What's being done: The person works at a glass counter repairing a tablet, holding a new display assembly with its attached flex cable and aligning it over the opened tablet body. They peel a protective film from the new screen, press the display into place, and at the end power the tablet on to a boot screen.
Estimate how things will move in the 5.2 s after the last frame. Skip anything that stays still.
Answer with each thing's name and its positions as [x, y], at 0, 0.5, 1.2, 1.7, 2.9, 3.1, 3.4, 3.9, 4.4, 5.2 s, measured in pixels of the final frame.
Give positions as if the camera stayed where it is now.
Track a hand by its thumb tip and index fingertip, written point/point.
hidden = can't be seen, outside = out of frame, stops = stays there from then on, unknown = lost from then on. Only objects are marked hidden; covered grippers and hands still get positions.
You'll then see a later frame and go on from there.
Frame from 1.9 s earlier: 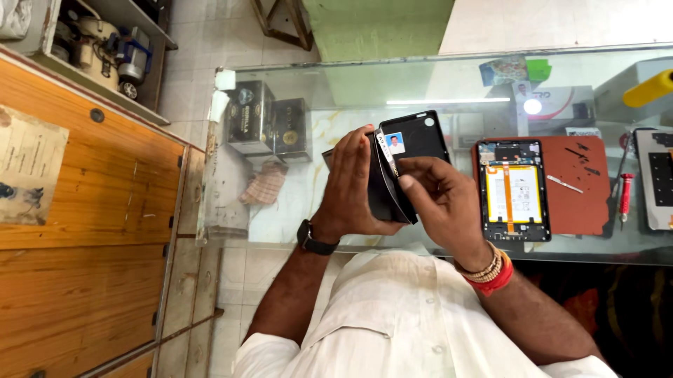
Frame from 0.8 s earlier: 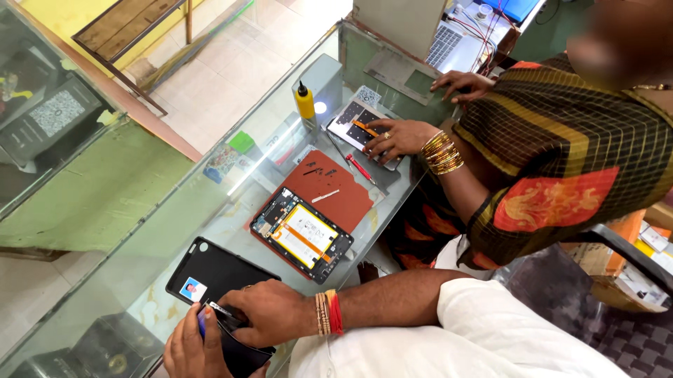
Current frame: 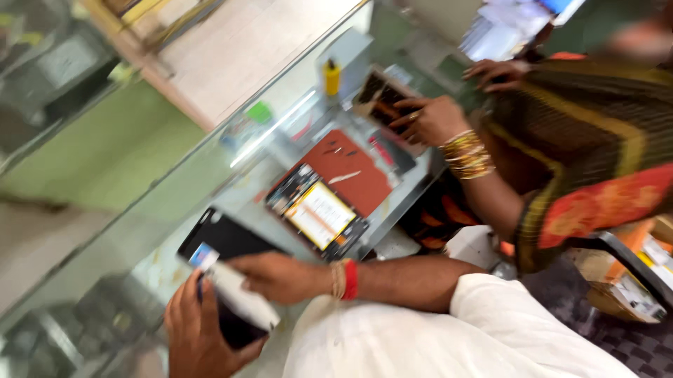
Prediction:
holographic screen box: [233, 313] [213, 313] [204, 311] [196, 315] [183, 331] [173, 337] stops
new display assembly with orange flex cable: hidden hidden hidden [224, 294] [274, 241] [273, 254] [266, 277] [267, 275] [275, 266] [318, 224]
left hand: [266, 327]/[207, 272] [234, 348]/[172, 282] [238, 339]/[196, 279] [233, 343]/[189, 276] [221, 356]/[185, 282] [226, 332]/[173, 275] [228, 292]/[227, 266] [236, 300]/[232, 283] [249, 303]/[243, 287] [296, 258]/[292, 252]
right hand: [240, 287]/[219, 267] [223, 288]/[218, 284] [221, 303]/[221, 295] [216, 289]/[225, 289] [311, 204]/[305, 212] [310, 210]/[300, 217] [291, 216]/[291, 228] [315, 207]/[280, 224] [298, 263]/[288, 257] [339, 226]/[328, 223]

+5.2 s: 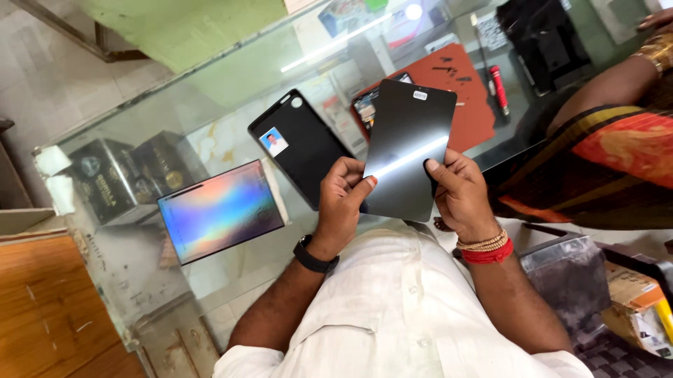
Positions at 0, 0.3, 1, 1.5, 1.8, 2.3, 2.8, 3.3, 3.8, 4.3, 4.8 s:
new display assembly with orange flex cable: [408, 150] [444, 116] [444, 74] [395, 95] [323, 118] [281, 138] [327, 133] [337, 140] [341, 136] [323, 133] [281, 137]
small flat metal blade: [449, 103] [449, 103] [449, 103] [449, 103] [449, 103] [448, 102] [471, 87] [471, 87] [471, 87] [473, 79] [470, 90]
left hand: [372, 178]/[369, 170] [406, 132]/[401, 122] [392, 94]/[441, 56] [332, 108]/[417, 78] [284, 133]/[347, 88] [243, 158]/[297, 107] [294, 152]/[333, 104] [306, 159]/[342, 109] [311, 156]/[344, 105] [294, 157]/[327, 105] [255, 167]/[284, 106]
right hand: [430, 160]/[418, 153] [472, 128]/[460, 120] [464, 113]/[472, 87] [501, 119]/[502, 122] [478, 136]/[484, 133] [457, 99]/[463, 97] [461, 112]/[468, 110] [449, 128]/[456, 128] [447, 122]/[455, 122] [467, 99]/[480, 97] [491, 95]/[498, 98]

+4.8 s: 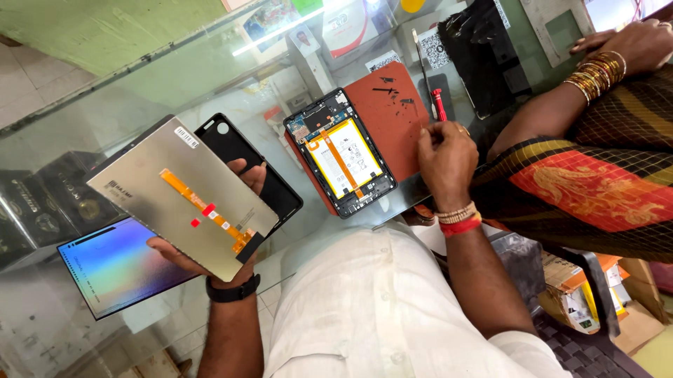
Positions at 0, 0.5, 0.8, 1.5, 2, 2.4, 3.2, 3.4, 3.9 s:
new display assembly with orange flex cable: [183, 197] [186, 189] [183, 193] [175, 192] [121, 210] [116, 213] [100, 217] [100, 206] [116, 201]
left hand: [145, 242]/[188, 157] [147, 237]/[195, 149] [143, 243]/[191, 154] [134, 243]/[187, 152] [83, 272]/[130, 167] [79, 271]/[125, 172] [72, 278]/[126, 181] [73, 268]/[126, 171] [78, 258]/[133, 165]
right hand: [423, 130]/[430, 133] [420, 130]/[427, 130] [411, 122]/[415, 121] [404, 105]/[408, 102] [420, 102]/[424, 101] [316, 167]/[325, 162] [324, 148]/[318, 136] [377, 132]/[383, 129] [380, 138]/[390, 136]

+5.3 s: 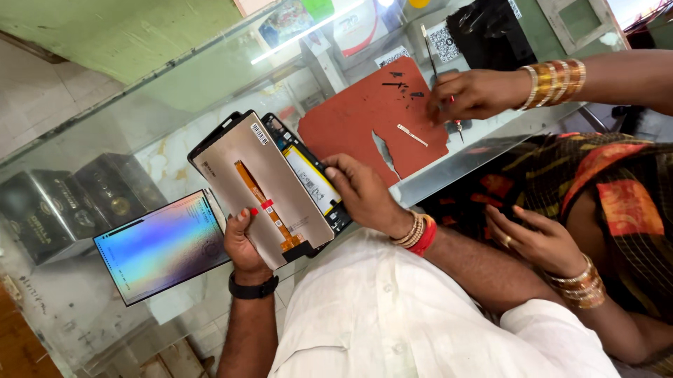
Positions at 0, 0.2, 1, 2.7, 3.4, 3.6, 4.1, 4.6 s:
new display assembly with orange flex cable: [263, 191] [259, 187] [214, 179] [203, 177] [210, 177] [211, 176] [211, 175] [219, 173]
opened tablet body with yellow-edged battery: [307, 181] [305, 182] [264, 178] [254, 176] [262, 177] [263, 175] [265, 175] [273, 173]
red precision screwdriver: [457, 122] [457, 122] [457, 122] [457, 122] [457, 122] [457, 122] [457, 122] [447, 91]
left hand: [243, 211]/[255, 185] [241, 208]/[252, 184] [195, 206]/[205, 183] [187, 208]/[200, 184] [192, 202]/[200, 178] [194, 203]/[203, 170] [193, 202]/[206, 177] [199, 198]/[216, 177]
right hand: [331, 171]/[322, 168] [353, 166]/[349, 163] [406, 137]/[418, 139] [355, 190]/[346, 195] [511, 175]/[491, 155] [549, 175]/[516, 154] [465, 160]/[471, 157] [447, 109]/[454, 108]

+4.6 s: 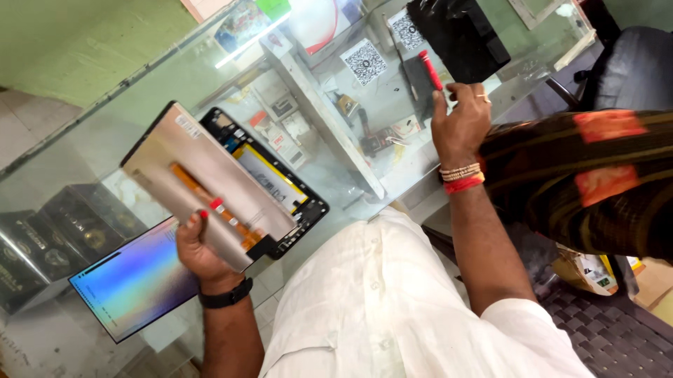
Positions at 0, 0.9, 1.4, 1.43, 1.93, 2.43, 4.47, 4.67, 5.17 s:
new display assembly with orange flex cable: [208, 186] [209, 181] [208, 185] [206, 185] [208, 182] [190, 188] [228, 155] [229, 166] [161, 204]
opened tablet body with yellow-edged battery: [265, 178] [268, 175] [266, 174] [264, 173] [262, 169] [246, 175] [287, 162] [288, 165] [226, 186]
left hand: [191, 214]/[205, 190] [194, 213]/[203, 185] [195, 217]/[198, 183] [194, 217]/[197, 183] [191, 213]/[193, 185] [171, 218]/[178, 196] [200, 193]/[210, 160] [205, 199]/[213, 168] [153, 247]/[154, 219]
right hand: [432, 91]/[440, 89] [403, 126]/[407, 120] [391, 88]/[393, 84] [390, 88]/[393, 83] [392, 96]/[400, 95] [348, 112]/[336, 111] [654, 327]/[667, 323] [440, 285]/[451, 269] [415, 224]/[412, 217]

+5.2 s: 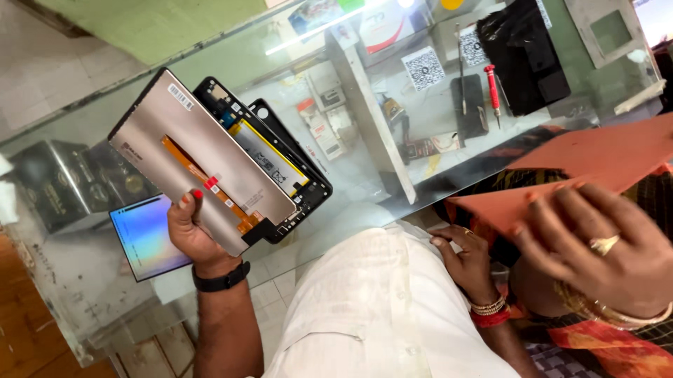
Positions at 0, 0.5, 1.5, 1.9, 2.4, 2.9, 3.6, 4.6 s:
new display assembly with orange flex cable: [202, 161] [184, 163] [204, 169] [214, 174] [230, 168] [220, 174] [232, 200] [247, 186]
opened tablet body with yellow-edged battery: [263, 158] [247, 155] [265, 164] [272, 167] [289, 166] [282, 171] [288, 182] [304, 173]
red-brown work mat: [568, 173] [568, 173] [372, 101] [367, 104] [372, 109] [376, 135] stops
left hand: [186, 198]/[193, 173] [168, 202]/[180, 181] [188, 205]/[197, 187] [198, 208]/[206, 183] [213, 204]/[226, 191] [204, 215]/[221, 203] [217, 240]/[231, 228] [229, 221]/[239, 197]
right hand: [434, 238]/[433, 230] [434, 227]/[433, 226] [372, 160]/[365, 149] [382, 165]/[371, 148] [391, 153]/[390, 145] [424, 160]/[428, 154] [391, 164]/[391, 141] [375, 171]/[390, 144]

